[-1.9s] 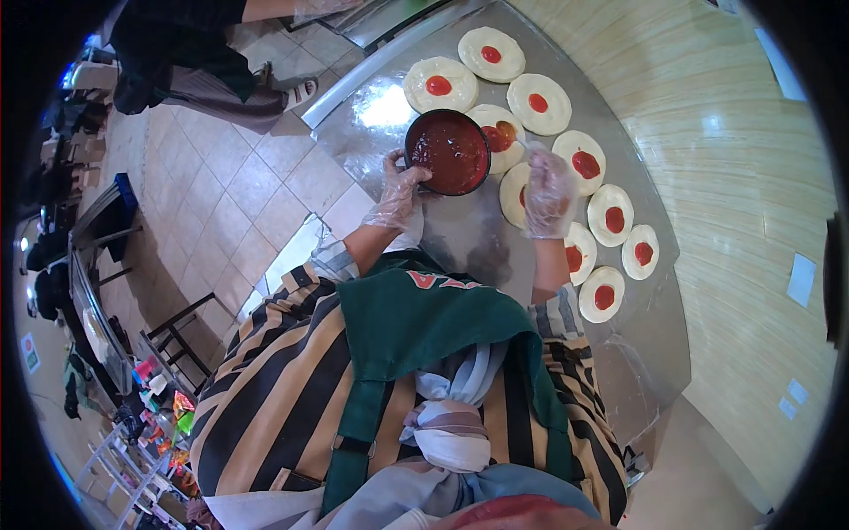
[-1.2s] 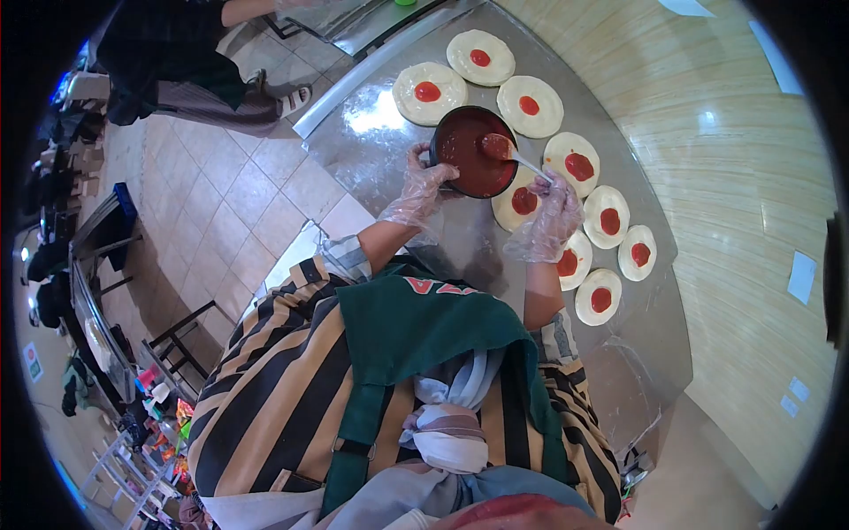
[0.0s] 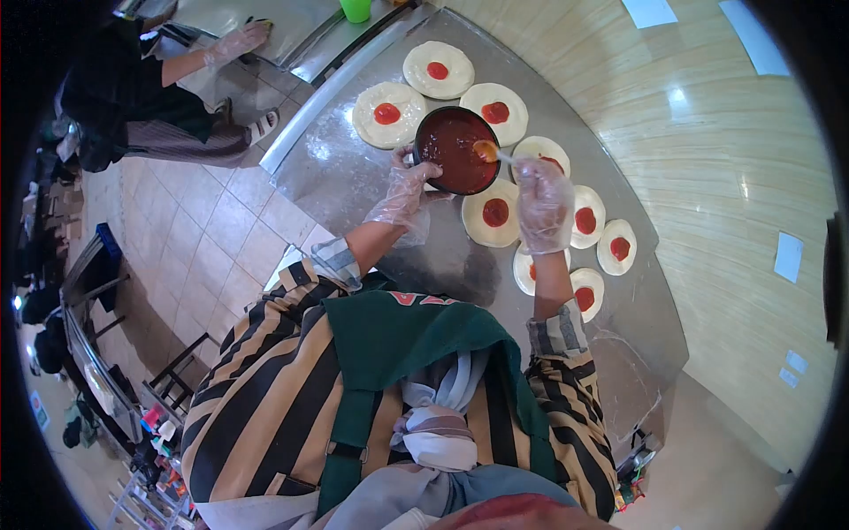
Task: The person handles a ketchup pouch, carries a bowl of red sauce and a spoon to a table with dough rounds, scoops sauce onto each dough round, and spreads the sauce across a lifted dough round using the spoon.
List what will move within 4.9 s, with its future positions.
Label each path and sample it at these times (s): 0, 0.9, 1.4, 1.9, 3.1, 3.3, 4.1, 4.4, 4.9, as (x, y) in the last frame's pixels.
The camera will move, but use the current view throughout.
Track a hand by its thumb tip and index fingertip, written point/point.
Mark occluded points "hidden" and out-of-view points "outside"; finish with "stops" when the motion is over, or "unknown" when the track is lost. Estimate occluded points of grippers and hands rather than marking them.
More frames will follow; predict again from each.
black bowl of red sauce: (456, 151) (441, 165) (451, 171) (459, 202) (340, 119) (359, 113) (325, 116) (328, 114) (359, 101)
white plastic spoon: (501, 156) (512, 120) (495, 167) (497, 215) (388, 100) (373, 110) (390, 104) (377, 88) (385, 104)
left hand: (438, 170)/(412, 148) (421, 185)/(396, 162) (430, 193)/(407, 167) (438, 225)/(414, 195) (315, 138)/(308, 119) (330, 129)/(324, 111) (301, 134)/(294, 120) (304, 133)/(295, 118) (333, 116)/(323, 100)
right hand: (530, 166)/(527, 162) (518, 126)/(519, 120) (525, 189)/(520, 182) (542, 234)/(530, 223) (422, 111)/(419, 109) (396, 115)/(394, 110) (403, 117)/(404, 112) (399, 103)/(400, 101) (422, 109)/(414, 105)

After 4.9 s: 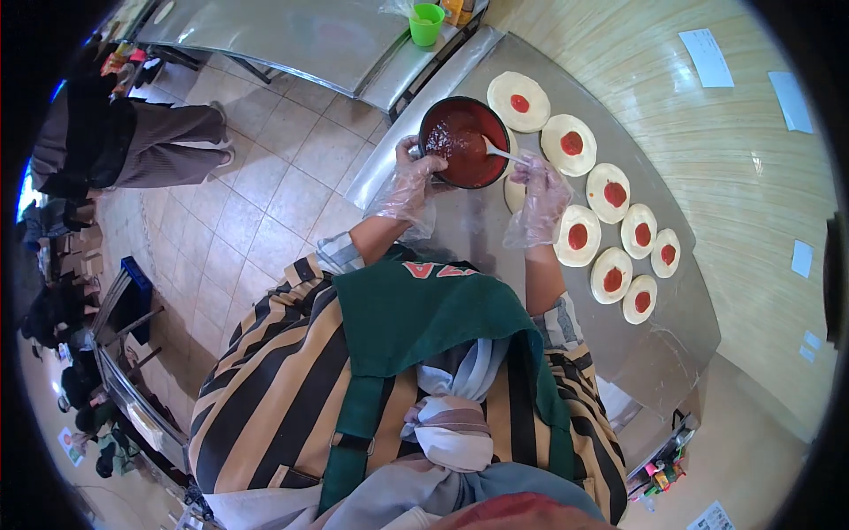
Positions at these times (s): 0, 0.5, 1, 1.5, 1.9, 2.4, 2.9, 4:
black bowl of red sauce: (464, 143) (475, 125) (461, 114) (482, 113) (484, 115) (465, 118) (488, 143) (630, 440)
white plastic spoon: (496, 151) (520, 127) (536, 99) (522, 121) (531, 132) (551, 90) (562, 143) (620, 454)
left hand: (443, 161)/(418, 138) (455, 143)/(430, 126) (443, 134)/(420, 120) (462, 133)/(437, 114) (466, 134)/(440, 116) (446, 138)/(422, 122) (464, 160)/(446, 137) (620, 435)/(623, 415)
right hand: (536, 160)/(525, 153) (570, 147)/(557, 140) (546, 108)/(544, 103) (544, 130)/(541, 129) (582, 142)/(569, 140) (572, 107)/(569, 101) (592, 176)/(588, 170) (608, 473)/(608, 469)

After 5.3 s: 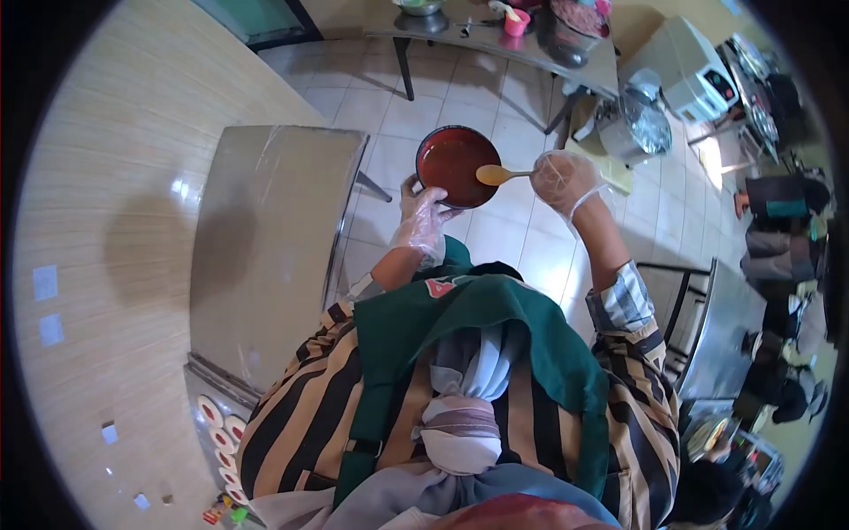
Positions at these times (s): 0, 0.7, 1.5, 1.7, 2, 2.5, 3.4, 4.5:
black bowl of red sauce: (458, 167) outside outside outside outside outside hidden hidden
white plastic spoon: (511, 174) (569, 37) (579, 15) (553, 8) (458, 7) (231, 263) (212, 422) (219, 423)
dough round with red sauce: (236, 429) (236, 429) (236, 429) (236, 429) (236, 429) (236, 429) (236, 429) (223, 400)
left hand: (445, 194)/(421, 174) (463, 3)/(461, 7) outside outside/(436, 0) (374, 103)/(383, 105) (333, 379)/(329, 360) (255, 456)/(255, 439) (232, 426)/(227, 409)
right hand: (539, 173)/(548, 179) (591, 44)/(583, 49) (595, 25)/(584, 26) (570, 16)/(562, 19) (475, 14)/(469, 21) (257, 254)/(253, 253) (218, 418)/(215, 415) (226, 426)/(224, 423)

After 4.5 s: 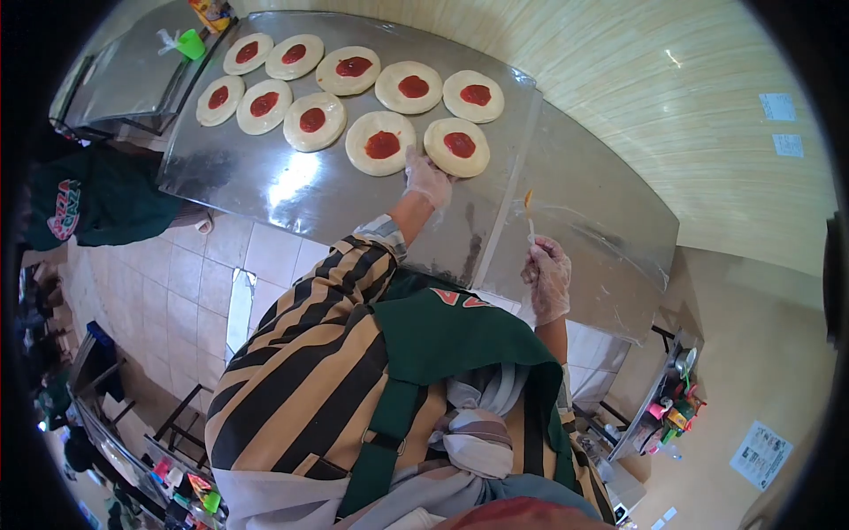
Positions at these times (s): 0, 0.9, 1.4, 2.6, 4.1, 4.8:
white plastic spoon: (529, 217) (483, 155) (441, 157) (455, 124) (455, 125) (442, 138)
dough round with red sauce: (456, 147) (459, 146) hidden (424, 148) hidden (405, 131)
left hand: (410, 146)/(440, 147) (395, 131)/(453, 129) unknown
right hand: (535, 247)/(536, 239) (503, 170)/(503, 167) (482, 169)/(476, 162) (490, 148)/(483, 137) (512, 138)/(494, 126) (490, 145)/(478, 135)

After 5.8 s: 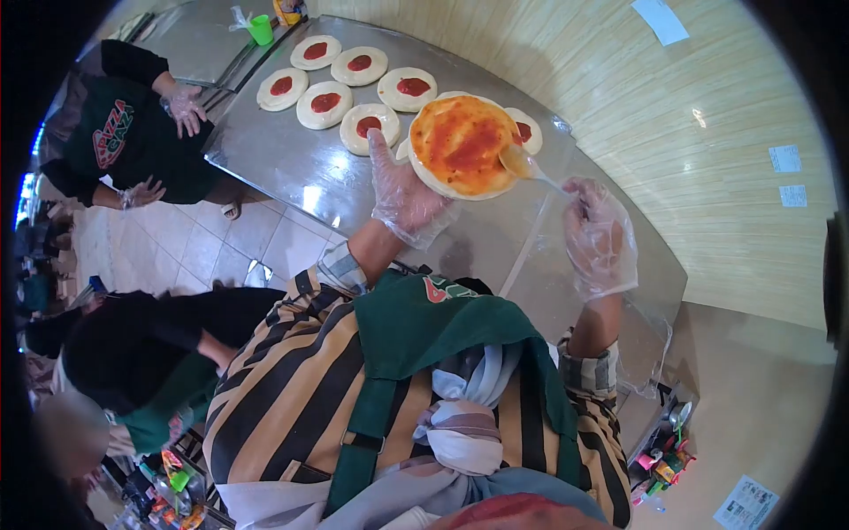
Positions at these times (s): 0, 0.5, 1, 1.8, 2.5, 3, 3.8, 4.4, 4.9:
white plastic spoon: (537, 174) (523, 175) (489, 173) (476, 150) (487, 130) (542, 137) (577, 162) (499, 125) (549, 138)
dough round with red sauce: (464, 146) (471, 154) (466, 151) (468, 153) (483, 149) (494, 147) (517, 153) (503, 121) (492, 98)
left hand: (366, 133)/(450, 122) (369, 132)/(457, 125) (364, 127)/(459, 119) (373, 123)/(468, 121) unknown
right hand: (571, 205)/(565, 193) (584, 183)/(573, 171) (540, 169)/(528, 159) (530, 159)/(518, 149) (536, 150)/(527, 140) (560, 160)/(560, 143) (608, 198)/(605, 185) (564, 155)/(551, 138) (587, 177)/(581, 161)

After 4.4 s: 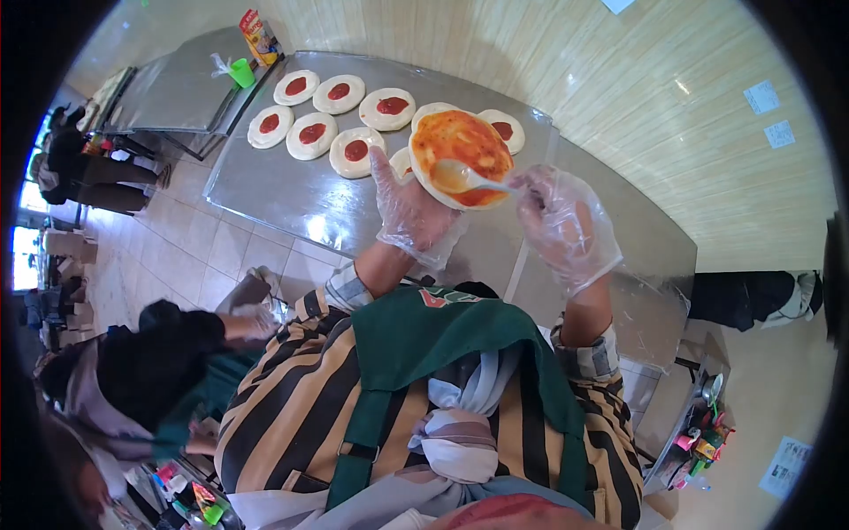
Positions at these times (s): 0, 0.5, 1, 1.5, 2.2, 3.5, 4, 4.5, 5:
white plastic spoon: (475, 182) (524, 178) (588, 189) (610, 225) (568, 164) (523, 191) (528, 183) (541, 217) (528, 212)
dough round with red sauce: (477, 168) (467, 149) (503, 160) (532, 171) (502, 200) hidden (495, 175) (483, 206) (482, 211)
right hand: (536, 197)/(522, 184) (563, 207)/(555, 194) (593, 209)/(598, 193) (621, 256)/(630, 233) (609, 192)/(603, 176) (568, 208)/(561, 194) (569, 201)/(561, 190) (564, 235)/(561, 228) (552, 230)/(550, 224)

